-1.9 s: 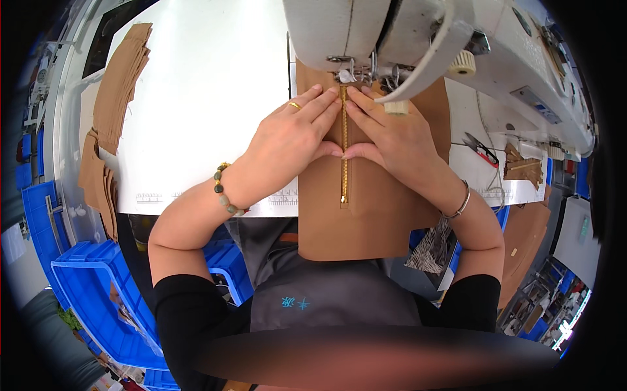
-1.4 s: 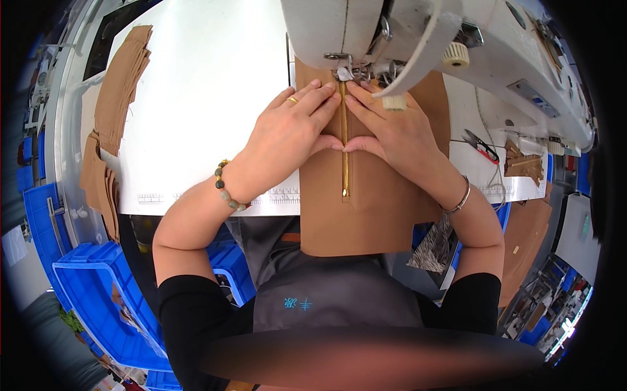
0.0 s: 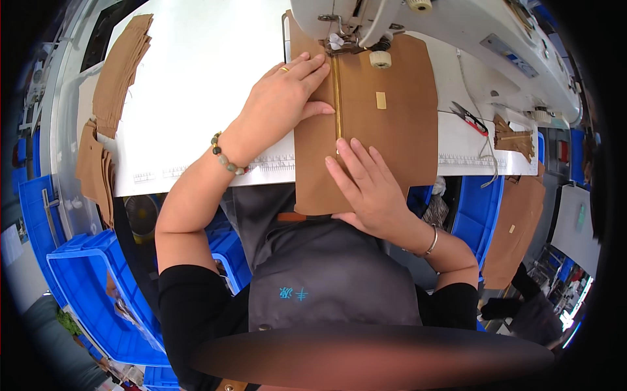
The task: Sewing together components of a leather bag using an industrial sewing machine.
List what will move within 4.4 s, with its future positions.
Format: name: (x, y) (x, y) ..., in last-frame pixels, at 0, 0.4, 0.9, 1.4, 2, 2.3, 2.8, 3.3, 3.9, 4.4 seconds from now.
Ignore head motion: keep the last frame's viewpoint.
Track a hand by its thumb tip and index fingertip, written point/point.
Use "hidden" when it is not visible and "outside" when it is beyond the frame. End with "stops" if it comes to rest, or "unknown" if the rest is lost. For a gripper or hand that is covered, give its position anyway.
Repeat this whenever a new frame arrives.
brown bag panel with gold zipper: (364, 115) (365, 103) (365, 100) (366, 102) (396, 108) (395, 108) (400, 106) (394, 107) (365, 116) (364, 115)
left hand: (327, 108)/(326, 64) (287, 142)/(285, 131) (325, 163)/(334, 152) (323, 166)/(330, 154) (338, 164)/(341, 152) (341, 164)/(340, 153) (343, 162)/(341, 157) (340, 166)/(338, 161) (319, 201)/(334, 184) (298, 147)/(309, 127)
right hand: (338, 204)/(334, 162) (370, 170)/(358, 144) (387, 154)/(366, 152) (378, 163)/(361, 150) (429, 129)/(420, 112) (415, 128)/(410, 107) (410, 124)/(402, 103) (412, 134)/(404, 115) (358, 171)/(337, 149) (350, 180)/(337, 153)

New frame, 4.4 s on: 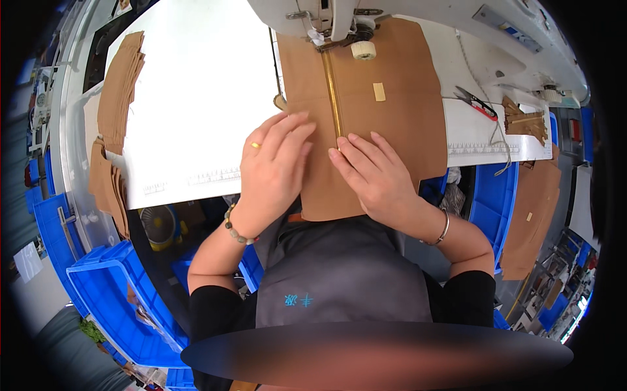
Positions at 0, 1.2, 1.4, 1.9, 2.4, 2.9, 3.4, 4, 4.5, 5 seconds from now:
brown bag panel with gold zipper: (362, 109) (363, 98) (358, 91) (350, 83) (351, 69) (348, 66) (346, 73) (349, 69) (343, 72) (337, 71)
left hand: (298, 149)/(306, 128) (333, 162)/(329, 102) (331, 148)/(327, 91) (328, 112)/(319, 61) (328, 131)/(319, 89) (330, 133)/(327, 94) (330, 99)/(320, 64) (330, 102)/(321, 66) (331, 115)/(322, 72) (331, 100)/(319, 60)
right hand: (354, 177)/(338, 151) (352, 169)/(341, 108) (349, 157)/(338, 96) (339, 123)/(332, 68) (341, 128)/(341, 93) (345, 124)/(341, 93) (338, 94)/(339, 67) (347, 82)/(342, 64) (339, 98)/(334, 70) (339, 81)/(334, 57)

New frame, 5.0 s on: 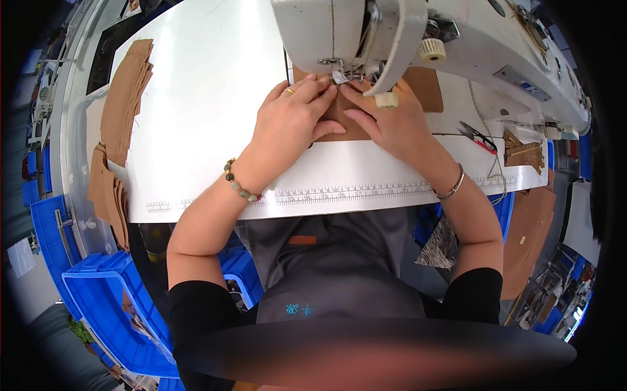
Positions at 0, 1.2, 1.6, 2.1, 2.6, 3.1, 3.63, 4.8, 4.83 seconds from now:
brown bag panel with gold zipper: (348, 103) (354, 92) (392, 118) (389, 127) (384, 129) (384, 127) hidden (396, 117) (397, 115)
left hand: (340, 132)/(331, 91) (338, 123)/(327, 92) (329, 121)/(328, 94) (341, 139)/(331, 100) (341, 132)/(333, 94) (340, 131)/(331, 93) unknown
right hand: (349, 113)/(346, 88) (357, 104)/(359, 87) (339, 161)/(342, 134) (350, 122)/(355, 106) (349, 114)/(356, 100) (350, 111)/(358, 98) (408, 64)/(402, 53) (242, 132)/(317, 38) (234, 130)/(310, 36)

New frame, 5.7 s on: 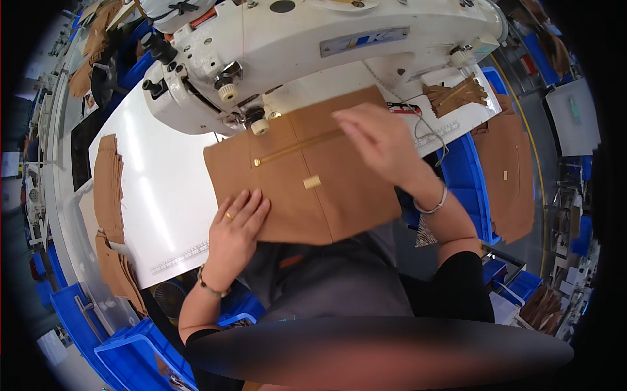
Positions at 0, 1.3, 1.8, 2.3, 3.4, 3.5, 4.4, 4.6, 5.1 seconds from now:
brown bag panel with gold zipper: (306, 171) (317, 193) (317, 192) (320, 191) (515, 170) (503, 169) stops
red-handled thread snips: (404, 109) (341, 135) (282, 146) (347, 97) (401, 95) stops
brown zipper strip: hidden hidden hidden hidden hidden hidden hidden (468, 94) (360, 176)
left hand: (253, 223)/(265, 200) (275, 208)/(266, 200) (277, 207)/(265, 211) (277, 209)/(265, 216) (216, 206)/(216, 222) (216, 207)/(216, 221) (227, 206)/(225, 219) (236, 208)/(230, 214) (242, 139)/(244, 122)
right hand: (347, 127)/(338, 114) (352, 141)/(345, 130) (289, 151)/(291, 143) (349, 107)/(353, 99) (543, 154)/(554, 158) (524, 156)/(538, 159) (469, 86)/(468, 81) (478, 82)/(475, 66) (371, 168)/(361, 158)

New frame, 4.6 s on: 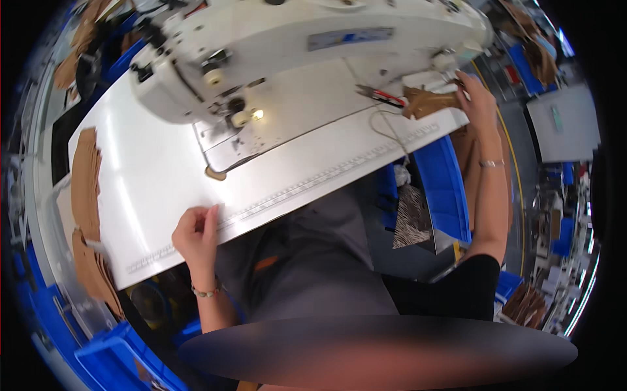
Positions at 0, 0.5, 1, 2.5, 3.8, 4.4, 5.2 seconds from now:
brown zipper strip: (449, 98) (339, 173) (283, 182) (291, 190) (200, 260) (174, 281) (173, 280)
small brown fabric piece: hidden hidden hidden (124, 180) (193, 196) stops
left hand: (212, 206)/(206, 212) (221, 135)/(223, 118) (217, 144)/(222, 120) (105, 186)/(110, 172) (164, 311)/(163, 310) (153, 312)/(156, 315) (151, 308)/(153, 312)
right hand: (459, 86)/(457, 70) (350, 167)/(340, 156) (292, 173)/(277, 170) (282, 170)/(270, 161) (192, 247)/(174, 245) (167, 265)/(149, 271) (167, 262)/(149, 265)

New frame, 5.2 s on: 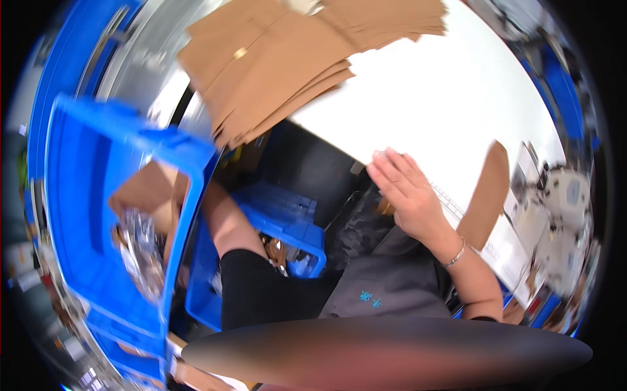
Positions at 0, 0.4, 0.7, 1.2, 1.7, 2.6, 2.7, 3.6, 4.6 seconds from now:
brown zipper strip: (386, 205) (384, 206) (384, 208) (383, 209) (377, 204) (368, 197) (363, 202) (509, 247) (485, 235)
small brown fabric piece: (486, 195) (486, 195) (486, 195) (486, 195) (486, 195) (486, 195) (486, 195) (500, 246) (502, 239)
left hand: (197, 138)/(191, 142) (205, 144)/(200, 148) (208, 148)/(202, 153) (210, 144)/(204, 149) (211, 143)/(204, 149) (229, 127)/(221, 135) (270, 131)/(258, 136) (452, 248)/(447, 259) (512, 186)/(512, 179)
right hand: (399, 184)/(378, 160) (388, 191)/(372, 166) stops

